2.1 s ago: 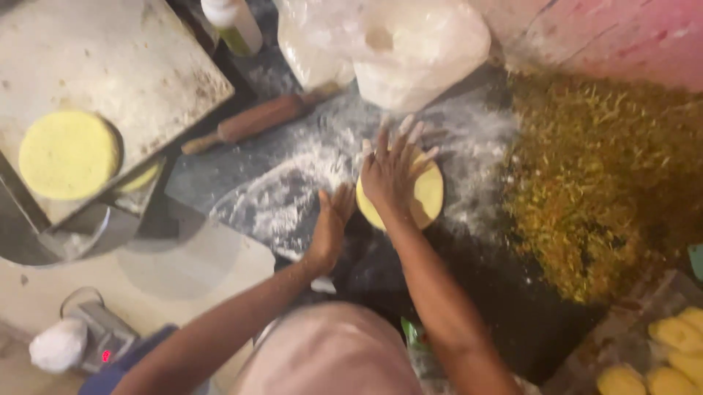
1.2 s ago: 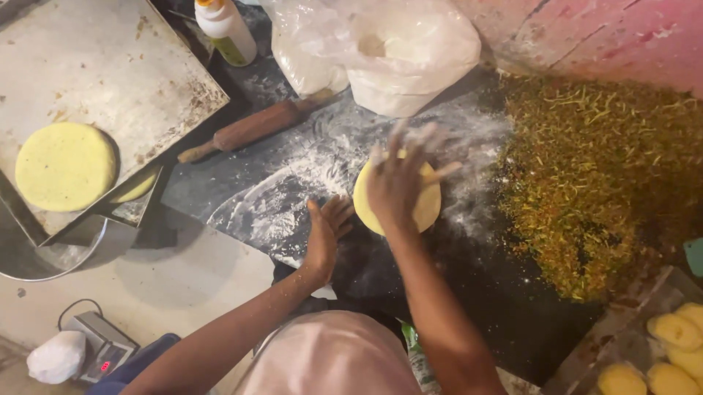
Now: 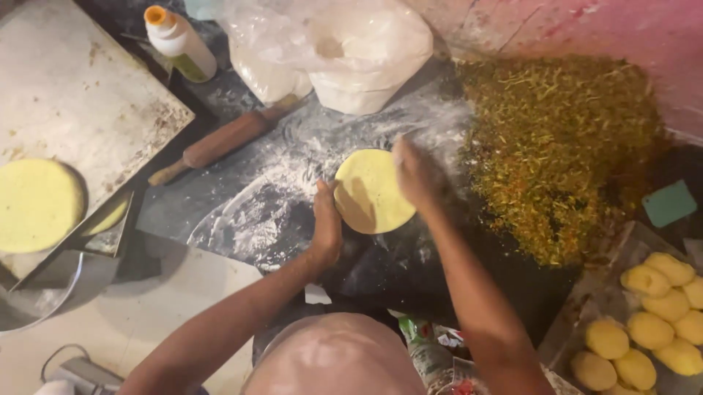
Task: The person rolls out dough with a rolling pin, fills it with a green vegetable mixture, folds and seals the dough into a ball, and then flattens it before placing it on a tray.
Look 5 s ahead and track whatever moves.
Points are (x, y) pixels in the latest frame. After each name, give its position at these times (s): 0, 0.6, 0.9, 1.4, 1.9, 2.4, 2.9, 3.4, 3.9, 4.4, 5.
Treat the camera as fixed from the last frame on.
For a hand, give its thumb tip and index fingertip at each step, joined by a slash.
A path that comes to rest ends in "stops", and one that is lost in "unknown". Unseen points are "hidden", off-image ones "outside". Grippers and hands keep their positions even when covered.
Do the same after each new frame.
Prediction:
thick yellow dough disc: (376, 192) (371, 189) (376, 199) (378, 200) (370, 199) (373, 205) (380, 203) (272, 244) (133, 164) (135, 126) (138, 128)
left hand: (318, 188)/(333, 184) (292, 196)/(321, 185) (357, 224)/(360, 191) (348, 220)/(350, 186) (240, 213)/(268, 198) (202, 262)/(232, 241) (222, 286)/(226, 275) (230, 267)/(239, 257) (71, 189)/(85, 181) (30, 177)/(44, 168) (118, 141)/(138, 120)
right hand: (399, 159)/(408, 137) (330, 179)/(338, 143) (371, 142)/(391, 110) (370, 127)/(395, 94) (331, 126)/(352, 92) (380, 144)/(406, 111) (399, 186)/(406, 181) (266, 231)/(259, 223) (97, 147)/(97, 137) (111, 138)/(98, 105) (386, 156)/(381, 153)

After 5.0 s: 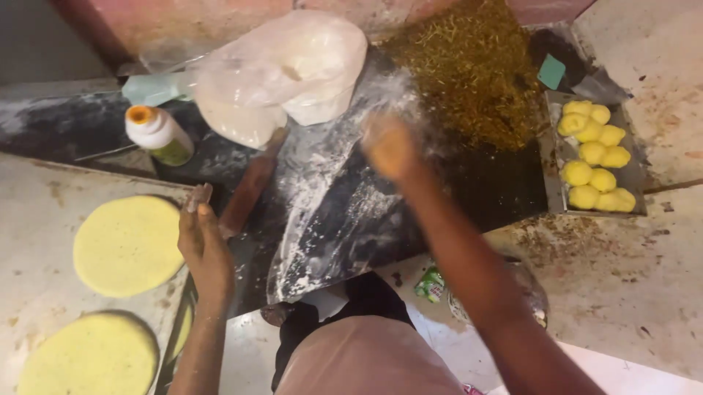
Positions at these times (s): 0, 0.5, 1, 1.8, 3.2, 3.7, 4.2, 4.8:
wooden rolling pin: (247, 194) (247, 194) (247, 194) (247, 194) (269, 193) (268, 186) (265, 184) (298, 187)
piece of yellow dough: hidden hidden hidden hidden (410, 157) (400, 158) (399, 144) (415, 158)
left hand: (208, 207)/(203, 186) (355, 175)/(341, 162) (376, 192)/(358, 180) (478, 79)/(464, 60) (284, 198)/(255, 186) (283, 196)/(252, 179) (283, 199)/(254, 181) (309, 195)/(287, 179)
right hand: (386, 121)/(381, 121) (479, 121)/(458, 118) (457, 110)/(447, 86) (636, 48)/(610, 37) (405, 172)/(408, 140) (395, 171)/(405, 133) (404, 152)/(398, 130) (396, 190)/(402, 150)

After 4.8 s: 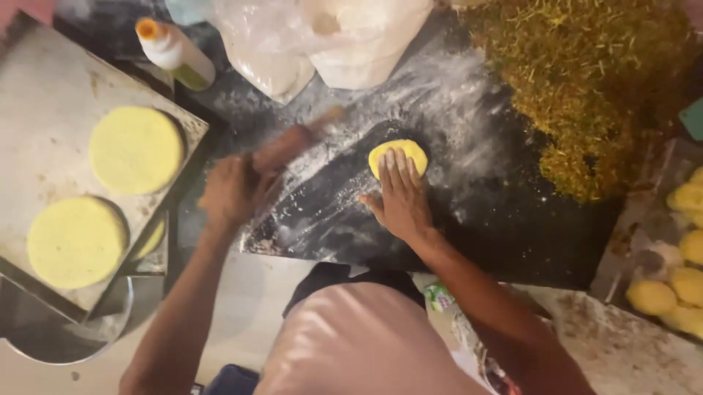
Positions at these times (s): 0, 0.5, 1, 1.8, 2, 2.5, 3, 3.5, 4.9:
wooden rolling pin: (275, 155) (390, 152) (395, 141) (214, 164) (202, 165) (213, 161) (352, 178) (393, 149) (407, 131)
piece of yellow dough: (398, 161) (397, 147) (397, 147) (337, 122) (284, 157) (375, 160) (393, 155) stops
left hand: (269, 167)/(250, 144) (374, 165)/(363, 134) (379, 164)/(365, 130) (235, 186)/(208, 176) (231, 181)/(200, 172) (238, 181)/(209, 171) (340, 197)/(326, 175) (374, 153)/(347, 119) (390, 119)/(368, 93)
right hand: (361, 190)/(383, 148) (435, 113)/(434, 111) (446, 124)/(447, 123) (331, 124)/(337, 112) (311, 171)/(293, 169) (400, 168)/(415, 145) (402, 149)/(400, 138) (437, 112)/(437, 109) (452, 100)/(452, 101)

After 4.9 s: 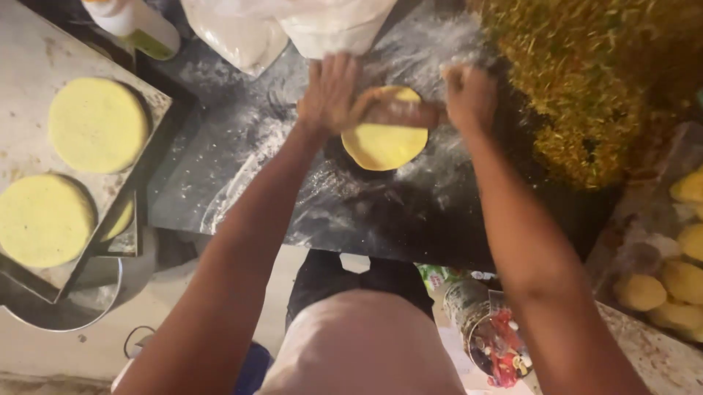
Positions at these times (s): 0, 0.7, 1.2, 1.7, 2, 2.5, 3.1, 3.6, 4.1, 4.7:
wooden rolling pin: (387, 113) (319, 114) (300, 114) (307, 122) (383, 126) (386, 125) (397, 146) (386, 98) (399, 169) (386, 82)
piece of yellow dough: (384, 128) (385, 124) (392, 127) (394, 136) (400, 116) stops
left hand: (374, 95)/(351, 63) (318, 148)/(287, 135) (297, 138)/(269, 142) (308, 149)/(278, 151) (373, 149)/(344, 132) (383, 136)/(345, 101) (382, 166)/(360, 126) (345, 83)/(335, 80) (383, 176)/(359, 150) (365, 71)/(343, 59)
right hand: (448, 72)/(450, 73) (412, 87)/(435, 69) (427, 124)/(438, 104) (378, 192)/(373, 155) (436, 76)/(432, 66) (444, 101)/(443, 100) (459, 148)/(461, 135) (444, 66)/(445, 64) (455, 167)/(456, 155) (448, 39)/(455, 47)

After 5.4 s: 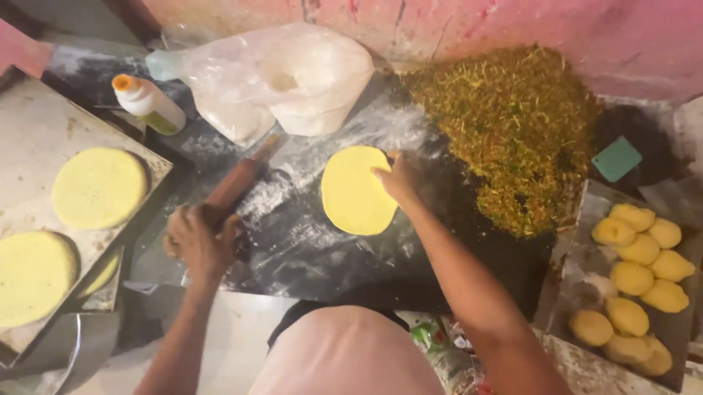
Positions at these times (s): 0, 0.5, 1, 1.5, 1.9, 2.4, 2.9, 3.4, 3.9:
wooden rolling pin: (228, 193) (214, 178) stops
piece of yellow dough: (359, 190) (281, 195) (175, 242) (175, 220) (273, 176) (368, 184) (385, 187) stops
left hand: (236, 221)/(199, 203) (242, 178)/(292, 171) (135, 247)/(166, 230) (146, 222)/(167, 204) (252, 158)/(275, 155) (340, 234)/(350, 220) (364, 231)/(361, 203) (427, 121)/(417, 104) (523, 131)/(496, 111)
right hand: (373, 169)/(389, 155) (300, 138)/(299, 128) (291, 88)/(291, 86) (388, 73)/(380, 64) (367, 170)/(378, 145) (417, 188)/(407, 178) (431, 193)/(440, 170) (590, 87)/(594, 85) (549, 137)/(568, 128)

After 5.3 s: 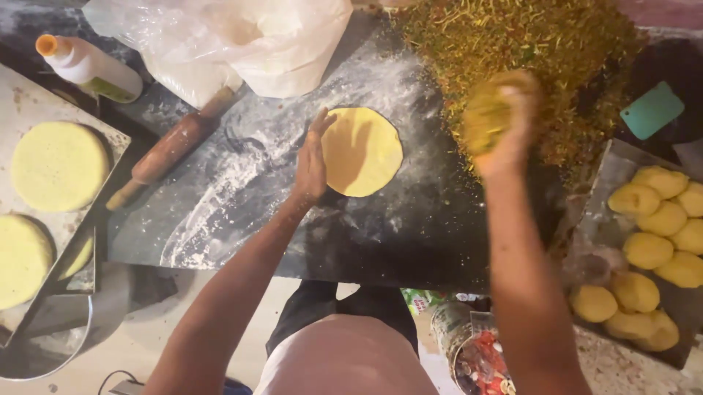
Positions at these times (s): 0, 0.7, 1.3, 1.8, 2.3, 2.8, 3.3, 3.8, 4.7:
piece of yellow dough: (358, 151) (358, 151) (358, 151) (358, 151) (358, 151) (358, 151) (354, 153) (354, 148) (342, 143)
handful of green vegetable filling: (490, 116) (343, 144) (358, 148) (362, 149) (362, 149) (362, 149) (354, 146) (351, 143) (340, 138)
left hand: (314, 134)/(324, 110) (309, 110)/(337, 102) (346, 119)/(350, 108) (342, 107)/(343, 90) (550, 80)/(558, 54) (485, 78)/(482, 34) (324, 130)/(316, 133) (317, 129)/(320, 128) (336, 124)/(334, 126)
right hand: (505, 92)/(505, 84) (336, 147)/(339, 111) (369, 124)/(360, 113) (430, 105)/(439, 95) (647, 49)/(621, 25) (570, 47)/(565, 4) (391, 142)/(395, 139) (393, 142)/(396, 137) (345, 132)/(349, 125)

